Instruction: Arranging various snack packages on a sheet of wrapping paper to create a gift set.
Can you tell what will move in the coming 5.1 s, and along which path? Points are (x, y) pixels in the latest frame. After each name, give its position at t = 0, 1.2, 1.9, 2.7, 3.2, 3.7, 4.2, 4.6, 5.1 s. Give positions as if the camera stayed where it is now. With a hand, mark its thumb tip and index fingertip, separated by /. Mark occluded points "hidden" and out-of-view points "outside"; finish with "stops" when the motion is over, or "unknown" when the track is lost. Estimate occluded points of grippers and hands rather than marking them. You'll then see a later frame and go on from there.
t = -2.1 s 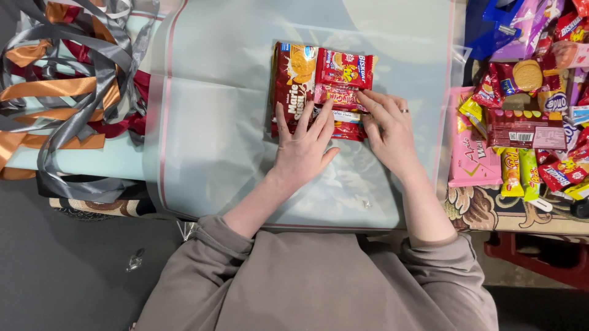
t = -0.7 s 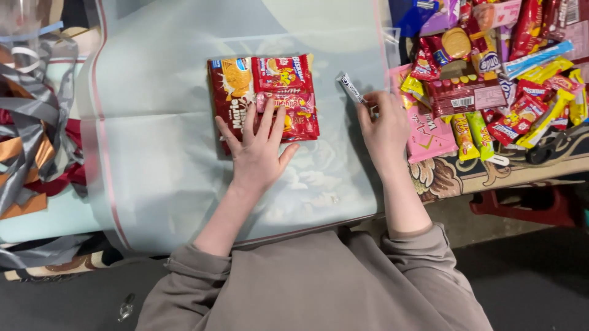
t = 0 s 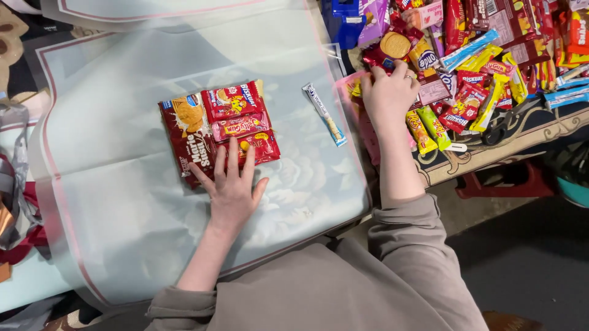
orange and yellow Snaps packet: hidden outside outside (439, 14) (429, 43) (417, 42) (440, 26) (529, 11) (456, 19)
orange Snaps packet: hidden hidden hidden (422, 47) (414, 61) (421, 51) (427, 41) (440, 28) (420, 63)
left hand: (266, 178)/(253, 149) (266, 179)/(258, 157) (265, 177)/(258, 154) (265, 179)/(260, 160) (271, 183)/(271, 169) (265, 183)/(265, 171) (265, 184)/(266, 173) (262, 185)/(263, 174) (259, 186)/(259, 174)
right hand: (367, 75)/(374, 70) (393, 29)/(403, 33) outside (480, 26)/(470, 28) (474, 28)/(467, 20) (424, 49)/(433, 26) (451, 44)/(456, 27) (505, 21)/(536, 28) (442, 45)/(442, 39)

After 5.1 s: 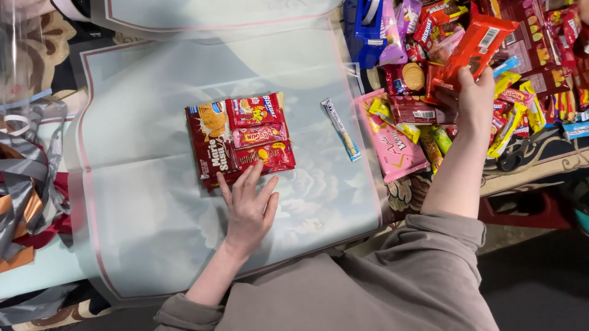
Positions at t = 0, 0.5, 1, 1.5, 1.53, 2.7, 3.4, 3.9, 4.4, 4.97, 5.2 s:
orange and yellow Snaps packet: (479, 46) (369, 87) (266, 160) (267, 162) (267, 162) (266, 151) (276, 152) (276, 127) (248, 122) stops
red Biskuat packet: (255, 110) (255, 110) (255, 110) (255, 110) (255, 110) (255, 110) (258, 107) (225, 109) (253, 204) stops
pink Jelly Gum packet: (260, 135) (260, 135) (260, 135) (259, 136) (262, 135) (286, 127) stops
left hand: (275, 191)/(277, 180) (239, 180)/(237, 173) (245, 177)/(240, 174) (249, 176)/(252, 168) (248, 176)/(251, 167) (220, 171)/(203, 154) (252, 123)/(237, 94) (221, 130)/(206, 100) (224, 186)/(225, 172) (216, 155)/(207, 128) (216, 156)/(207, 128)
right hand: (464, 69)/(464, 64) (373, 106)/(375, 91) (283, 165)/(273, 163) (284, 128)/(286, 118) (291, 125)/(293, 115) (282, 163)/(275, 137) (302, 173)/(288, 144) (287, 145)/(289, 125) (257, 148)/(267, 133) (255, 148)/(256, 116) (253, 148)/(255, 117)

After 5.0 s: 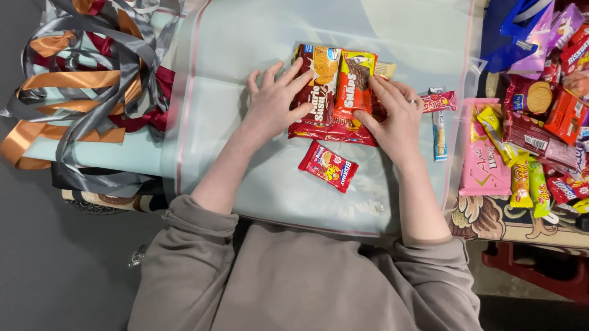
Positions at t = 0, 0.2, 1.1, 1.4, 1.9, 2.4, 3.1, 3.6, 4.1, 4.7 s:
red Biskuat packet: (328, 166) (328, 166) (326, 165) (345, 155) (387, 86) stops
left hand: (312, 105)/(311, 73) (311, 105)/(311, 74) (323, 111)/(325, 79) (326, 106)/(327, 73) (317, 105)/(319, 76) (321, 106)/(321, 71) (315, 102)/(314, 71) (309, 113)/(309, 84) stops
right hand: (353, 112)/(369, 79) (351, 111)/(367, 79) (342, 167)/(348, 161) (364, 159)/(369, 157) (393, 94)/(402, 103) (390, 95)/(399, 93) (392, 93)/(401, 87) (394, 97)/(400, 88) (383, 95)/(393, 83) (385, 93)/(398, 81)

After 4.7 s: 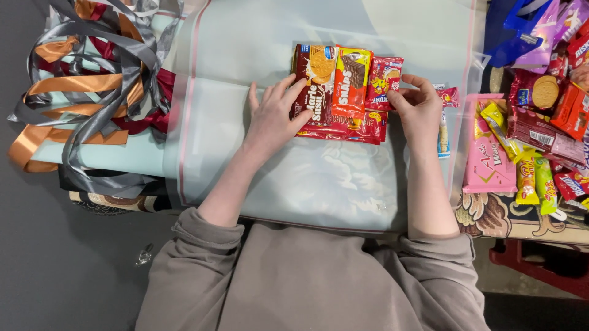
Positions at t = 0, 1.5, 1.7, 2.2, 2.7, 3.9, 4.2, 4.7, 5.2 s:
red Biskuat packet: (384, 84) (391, 79) (489, 80) (511, 87) stops
pink Jelly Gum packet: (446, 97) (446, 97) (446, 97) (444, 95) (400, 82) (390, 85) (389, 84) (387, 86) (384, 84)
left hand: (311, 112)/(306, 82) (311, 121)/(309, 96) (306, 123)/(306, 97) (312, 123)/(312, 95) (338, 136)/(344, 109) (349, 138)/(351, 109) (342, 139)/(346, 112) (305, 116)/(305, 92) (308, 117)/(308, 93)
right hand: (386, 91)/(399, 78) (408, 90)/(411, 89) (510, 94)/(511, 91) (452, 97)/(452, 94) (403, 89)/(404, 90) (378, 101)/(394, 76) (374, 105)/(388, 79) stops

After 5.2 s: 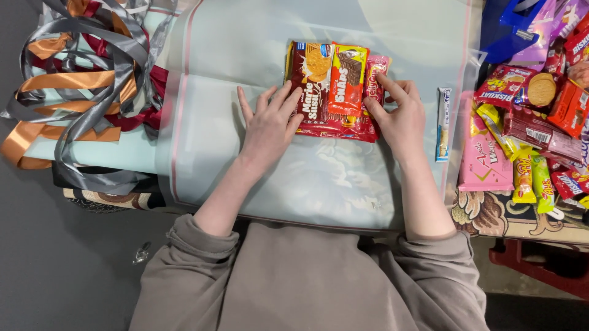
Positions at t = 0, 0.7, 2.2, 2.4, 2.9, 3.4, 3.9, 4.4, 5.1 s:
strip of clear tape: hidden hidden (493, 94) (501, 73) (510, 71) (499, 75) (462, 32) (377, 58) (370, 67)
left hand: (301, 114)/(301, 90) (303, 117)/(302, 90) (472, 99)/(479, 98) (488, 58)/(491, 57) (525, 43)/(508, 51) (507, 53)/(500, 53) outside (336, 42)/(329, 43) (334, 70)/(334, 73)
right hand: (367, 100)/(380, 75) (368, 103)/(379, 77) (508, 89)/(506, 98) (506, 91)/(505, 101) (502, 100)/(500, 105) (495, 102)/(494, 107) (479, 76)/(488, 76) (409, 70)/(412, 68) (408, 76)/(405, 74)

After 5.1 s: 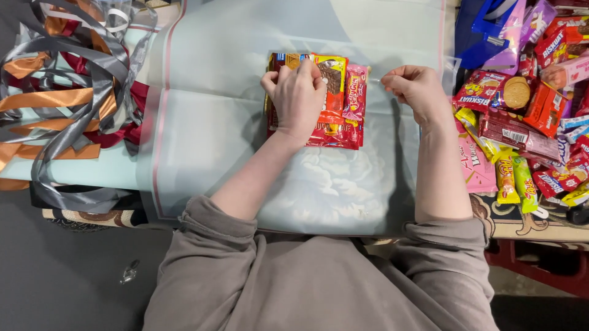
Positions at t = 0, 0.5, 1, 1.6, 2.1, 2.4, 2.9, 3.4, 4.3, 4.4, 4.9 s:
strip of clear tape: (350, 75) (346, 79) (344, 81) (326, 79) (329, 79) hidden hidden hidden hidden hidden hidden
left hand: (314, 79)/(314, 82) (315, 84)/(311, 79) (307, 83)/(321, 84) (283, 84)/(284, 69) (290, 81)/(284, 57) (280, 90)/(274, 70) (290, 84)/(277, 53) (352, 78)/(355, 73) (490, 49)/(479, 56) (495, 50)/(484, 57) (486, 52)/(484, 54)
right hand: (387, 83)/(385, 81) (377, 87)/(378, 87) (371, 92)/(380, 89) (377, 100)/(365, 91) (373, 99)/(367, 92) (356, 98)/(357, 80) (357, 98)/(359, 77) (504, 30)/(496, 43) (465, 122)/(466, 131) stops

